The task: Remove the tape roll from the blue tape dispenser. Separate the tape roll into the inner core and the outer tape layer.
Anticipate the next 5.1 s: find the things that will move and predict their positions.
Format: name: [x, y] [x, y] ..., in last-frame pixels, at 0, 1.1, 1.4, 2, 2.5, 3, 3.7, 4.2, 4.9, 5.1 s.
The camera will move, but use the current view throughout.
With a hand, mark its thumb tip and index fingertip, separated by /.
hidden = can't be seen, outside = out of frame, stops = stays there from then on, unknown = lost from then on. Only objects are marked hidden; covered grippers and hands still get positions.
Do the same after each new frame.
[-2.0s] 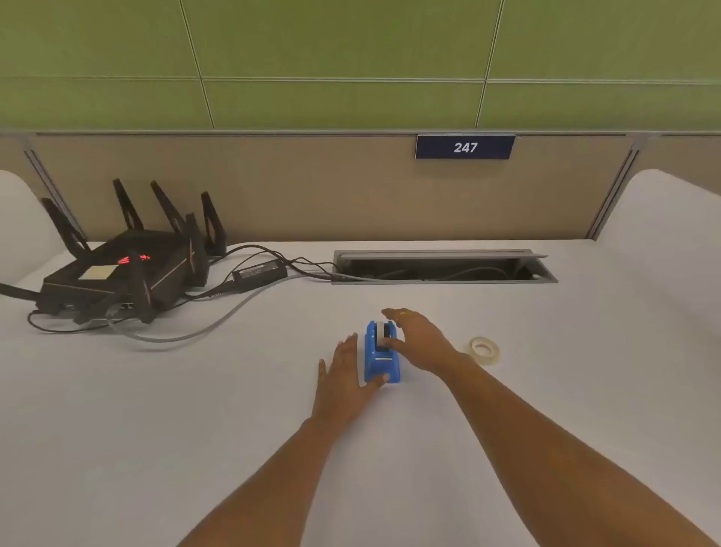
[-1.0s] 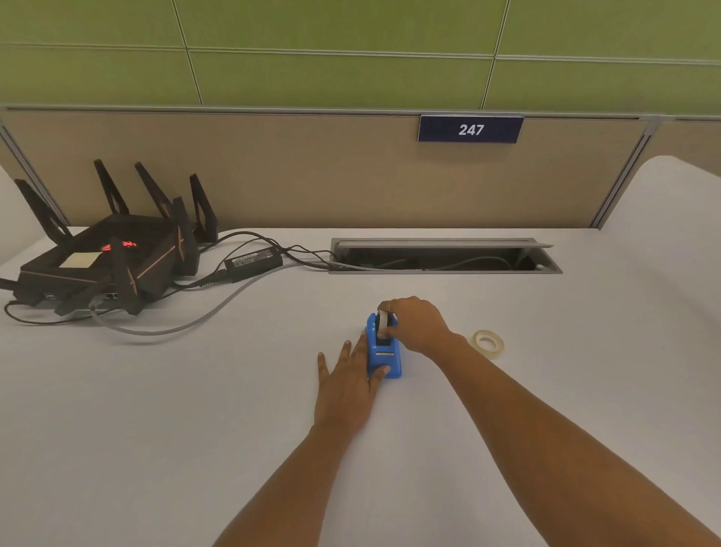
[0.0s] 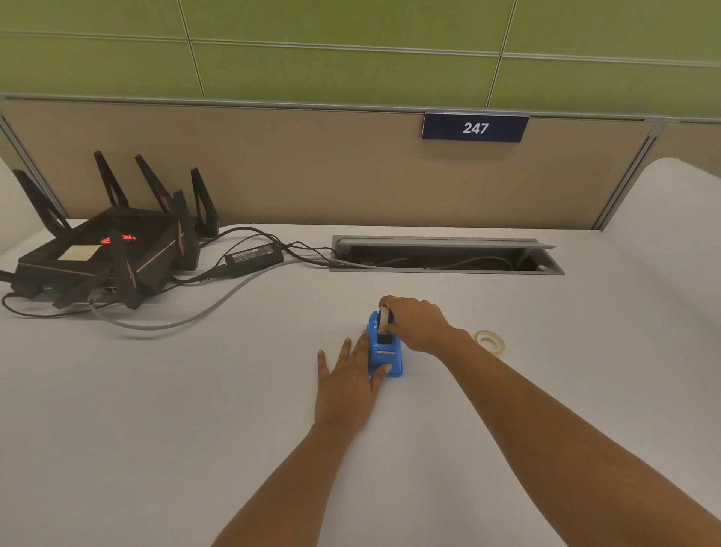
white tape roll: [384, 319] [408, 339] [396, 386] [375, 428] [371, 433] [373, 437] stops
black inner core: hidden [410, 344] [400, 392] [378, 431] [372, 435] [372, 438] [374, 442] [376, 439] [363, 435] [362, 439]
left hand: [383, 360]/[364, 327] [385, 378]/[372, 343] [381, 419]/[371, 375] [367, 437]/[372, 424] [363, 445]/[364, 419] [363, 447]/[367, 425] [366, 445]/[373, 429] [369, 447]/[373, 434] [361, 443]/[366, 413] [362, 444]/[366, 424]
right hand: [380, 323]/[382, 307] [393, 346]/[410, 323] [382, 388]/[396, 367] [375, 442]/[377, 408] [374, 446]/[378, 416] [375, 444]/[382, 415] [373, 445]/[375, 426] [376, 443]/[374, 422] [382, 432]/[372, 424] [365, 447]/[371, 423]

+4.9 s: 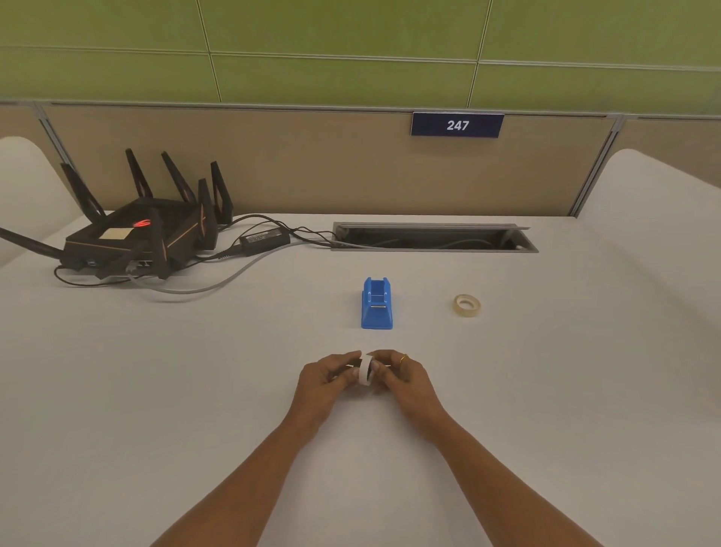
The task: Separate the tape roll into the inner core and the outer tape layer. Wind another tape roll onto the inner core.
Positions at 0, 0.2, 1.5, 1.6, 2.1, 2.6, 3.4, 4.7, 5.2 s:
white tape roll: [365, 370] [365, 366] [422, 327] [422, 322] [418, 308] stops
black inner core: [358, 365] [357, 366] [355, 347] [356, 343] [358, 342] [356, 343] [354, 343] [354, 363] [354, 360]
beige tape roll: [466, 305] [466, 305] [466, 305] [466, 305] [466, 305] [460, 301] [441, 325] [366, 359] [364, 356]
left hand: [356, 371]/[360, 347] [357, 371]/[360, 355] [355, 352]/[354, 337] [356, 348]/[355, 334] [358, 346]/[357, 332] [356, 345]/[354, 333] [354, 348]/[353, 334] [367, 368]/[366, 351] [361, 367]/[360, 345]
right hand: [373, 362]/[366, 358] [359, 370]/[364, 355] [411, 331]/[420, 315] [413, 328]/[421, 309] [410, 312]/[420, 295] [451, 307]/[464, 288] [433, 321]/[446, 309] [363, 365]/[367, 342] [360, 366]/[366, 342]

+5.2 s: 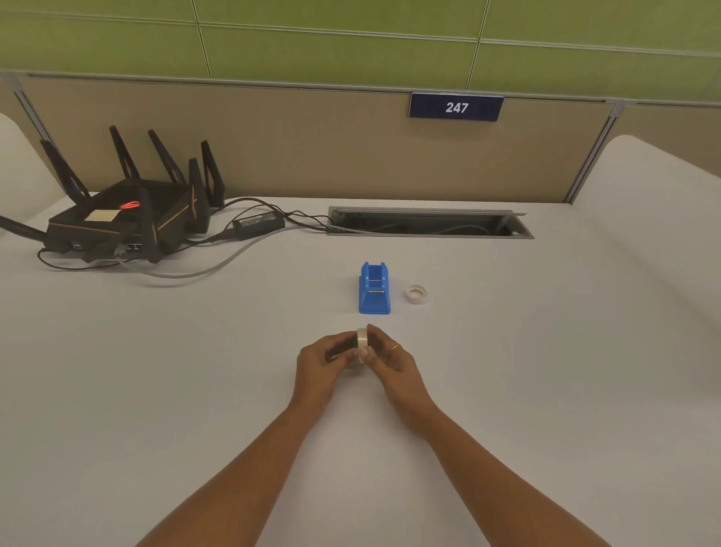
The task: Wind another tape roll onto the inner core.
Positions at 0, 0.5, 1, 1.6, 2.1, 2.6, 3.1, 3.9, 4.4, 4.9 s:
black inner core: [353, 344] [358, 343] [358, 344] [371, 342] [370, 343] [371, 343] [376, 345] hidden hidden hidden
left hand: [360, 351]/[358, 330] [358, 351]/[361, 333] [362, 352]/[364, 334] [361, 351]/[363, 334] [360, 350]/[361, 332] [362, 351]/[362, 333] [362, 353]/[366, 337] stops

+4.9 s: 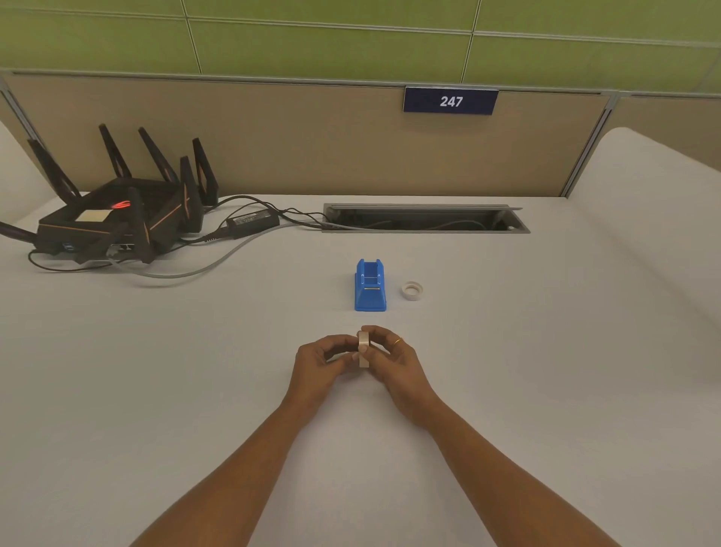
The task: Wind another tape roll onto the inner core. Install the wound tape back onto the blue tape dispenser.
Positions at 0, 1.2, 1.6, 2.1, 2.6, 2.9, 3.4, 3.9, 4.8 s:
beige tape roll: [364, 348] [361, 344] [363, 346] [363, 346] [361, 346] [364, 346] [367, 332] [377, 269] [371, 268]
left hand: [358, 355]/[362, 340] [356, 354]/[361, 339] [355, 355]/[362, 339] [355, 355]/[364, 339] [357, 354]/[362, 338] [353, 353]/[341, 323] [349, 341]/[340, 315] [362, 300]/[351, 277] [377, 299]/[358, 264]
right hand: [361, 347]/[358, 330] [354, 351]/[356, 330] [356, 347]/[356, 331] [354, 349]/[356, 331] [356, 351]/[355, 329] [357, 365]/[358, 328] [363, 351]/[366, 316] [370, 281]/[375, 251] [369, 279]/[367, 253]

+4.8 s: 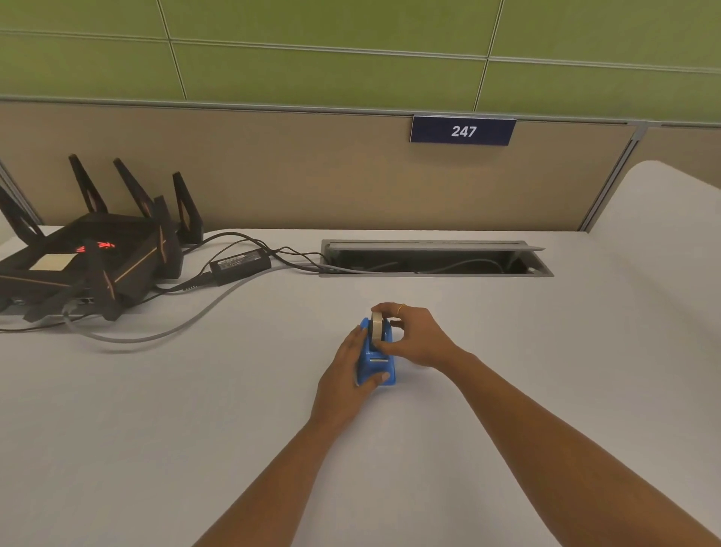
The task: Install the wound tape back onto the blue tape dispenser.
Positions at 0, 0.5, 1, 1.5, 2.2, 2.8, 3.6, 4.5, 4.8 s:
left hand: [385, 370]/[362, 324] [391, 371]/[369, 323] [388, 369]/[368, 323] [387, 367]/[368, 323] [402, 372]/[371, 311] [392, 372]/[371, 316] stops
right hand: [375, 344]/[372, 309] [373, 341]/[372, 311] [374, 345]/[372, 312] [375, 340]/[375, 309] [374, 330]/[374, 310] [372, 339]/[374, 312] [372, 340]/[375, 314] [373, 339]/[375, 316] [377, 327]/[374, 313]

